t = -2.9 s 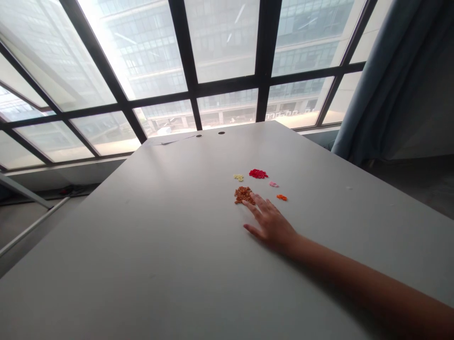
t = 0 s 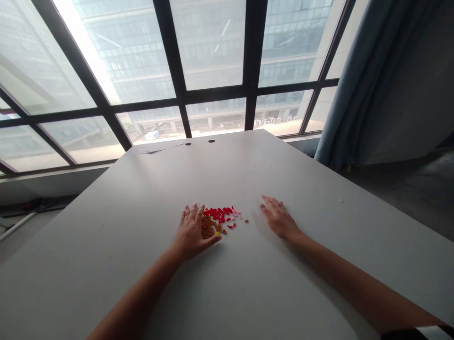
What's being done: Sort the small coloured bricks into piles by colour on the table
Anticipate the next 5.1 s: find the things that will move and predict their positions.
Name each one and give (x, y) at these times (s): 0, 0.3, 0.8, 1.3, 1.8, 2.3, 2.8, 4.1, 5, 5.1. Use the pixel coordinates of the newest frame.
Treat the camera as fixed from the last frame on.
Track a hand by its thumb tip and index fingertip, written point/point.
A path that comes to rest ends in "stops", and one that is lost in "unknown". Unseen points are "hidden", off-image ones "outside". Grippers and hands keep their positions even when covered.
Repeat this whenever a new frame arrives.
pile of small coloured bricks: (216, 220) (211, 219) (187, 232) (190, 231) (176, 234) (181, 235) (176, 236) (172, 233) (169, 240) (169, 239)
left hand: (218, 236)/(204, 208) (204, 229)/(202, 214) (186, 262)/(169, 230) (174, 237)/(172, 221) (163, 236)/(166, 220) (170, 217)/(174, 206) (172, 269)/(157, 231) (176, 248)/(165, 221) (174, 266)/(156, 233) (176, 263)/(158, 232)
right hand: (260, 207)/(262, 199) (213, 215)/(215, 205) (188, 212)/(185, 201) (186, 225)/(178, 219) (176, 232)/(169, 221) (193, 216)/(188, 209) (178, 208)/(173, 201) (174, 223)/(168, 220) (169, 220)/(164, 216) (167, 225)/(161, 223)

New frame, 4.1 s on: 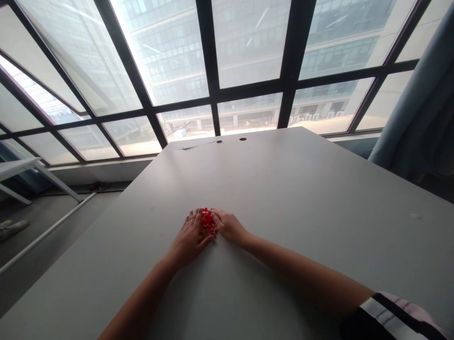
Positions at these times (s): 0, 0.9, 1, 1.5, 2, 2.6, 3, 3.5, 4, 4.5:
pile of small coloured bricks: (206, 223) (206, 228) (206, 228) (208, 228) (211, 230) (203, 236) (213, 237) stops
left hand: (213, 237)/(203, 211) (211, 252)/(196, 220) (213, 251)/(198, 220) (208, 233)/(195, 209) (204, 233)/(201, 214) (193, 234)/(196, 221) (252, 238)/(250, 223) (256, 224)/(249, 208) stops
right hand: (213, 214)/(206, 211) (208, 211)/(202, 207) (206, 215)/(200, 212) (209, 212)/(202, 209) (208, 220)/(205, 209) (204, 219)/(201, 213) (278, 224)/(268, 212) (280, 217)/(278, 205) (279, 219)/(278, 205) (276, 221)/(277, 205)

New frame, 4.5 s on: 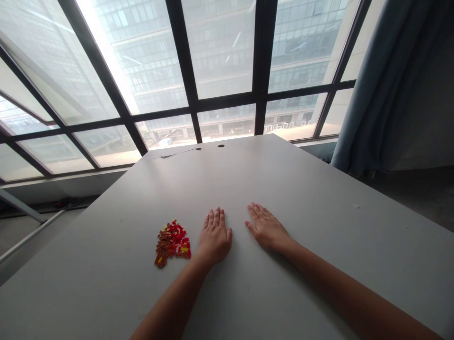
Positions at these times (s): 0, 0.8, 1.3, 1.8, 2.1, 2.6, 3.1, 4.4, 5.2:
pile of small coloured bricks: (172, 243) (172, 243) (172, 243) (172, 243) (172, 243) (180, 241) (184, 236) (186, 238) (203, 238)
right hand: (245, 222)/(248, 206) (245, 221)/(248, 206) (245, 222)/(248, 206) (246, 220)/(247, 207) (251, 217)/(246, 211) (247, 220)/(240, 218) (247, 220)/(240, 218) (199, 218)/(192, 215) (235, 207)/(227, 209)

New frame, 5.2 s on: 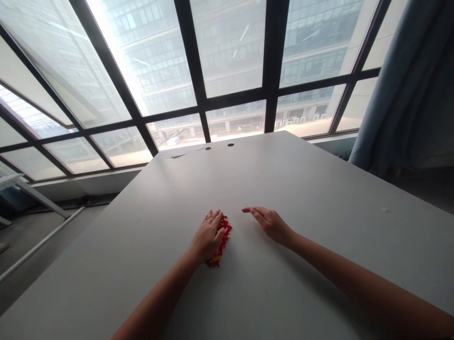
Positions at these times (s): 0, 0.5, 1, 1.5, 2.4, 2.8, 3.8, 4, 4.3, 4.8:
pile of small coloured bricks: (221, 241) (236, 243) (233, 244) (249, 247) (252, 244) (248, 245) stops
left hand: (222, 228)/(222, 213) (233, 220)/(241, 209) (227, 275)/(211, 241) (242, 278)/(227, 233) (241, 283)/(228, 244) (236, 246)/(226, 223) (237, 248)/(228, 220) (225, 225)/(229, 217) (223, 227)/(228, 225) (218, 221)/(221, 222)
right hand: (251, 209)/(241, 211) (264, 210)/(252, 213) (233, 220)/(224, 216) (250, 221)/(240, 221) (271, 224)/(263, 217) (254, 249)/(251, 221) (254, 225)/(248, 225) (250, 224)/(243, 224) (252, 227)/(244, 227) (252, 226)/(246, 227)

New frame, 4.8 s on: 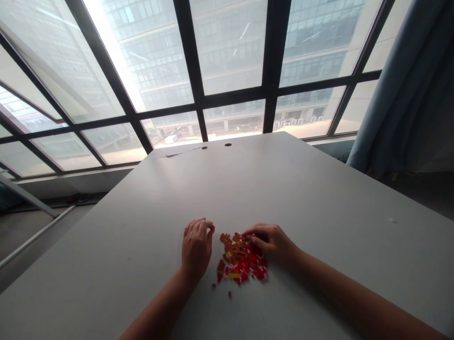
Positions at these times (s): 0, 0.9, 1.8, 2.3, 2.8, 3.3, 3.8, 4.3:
small brown brick: (212, 230) (202, 211) stops
small brown brick: hidden hidden (220, 234) (205, 217) stops
small brown brick: hidden hidden hidden hidden hidden (222, 239) (200, 216) hidden
left hand: (211, 230)/(214, 231) (200, 212)/(203, 212) (215, 235)/(223, 232) (201, 224)/(207, 214) (203, 227)/(208, 215) (218, 237)/(221, 237) (198, 217)/(201, 218) (212, 228)/(216, 226)

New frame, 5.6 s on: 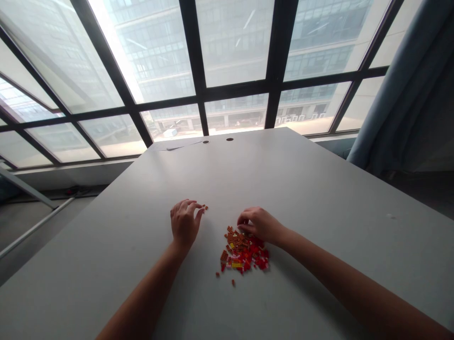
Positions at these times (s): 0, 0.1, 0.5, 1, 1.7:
small brown brick: (239, 226) (239, 226) (238, 225) (222, 212) (207, 208)
right hand: (239, 228)/(238, 229) (239, 228)/(239, 229) (240, 226)/(238, 226) (222, 211)/(220, 211) (212, 206)/(207, 207)

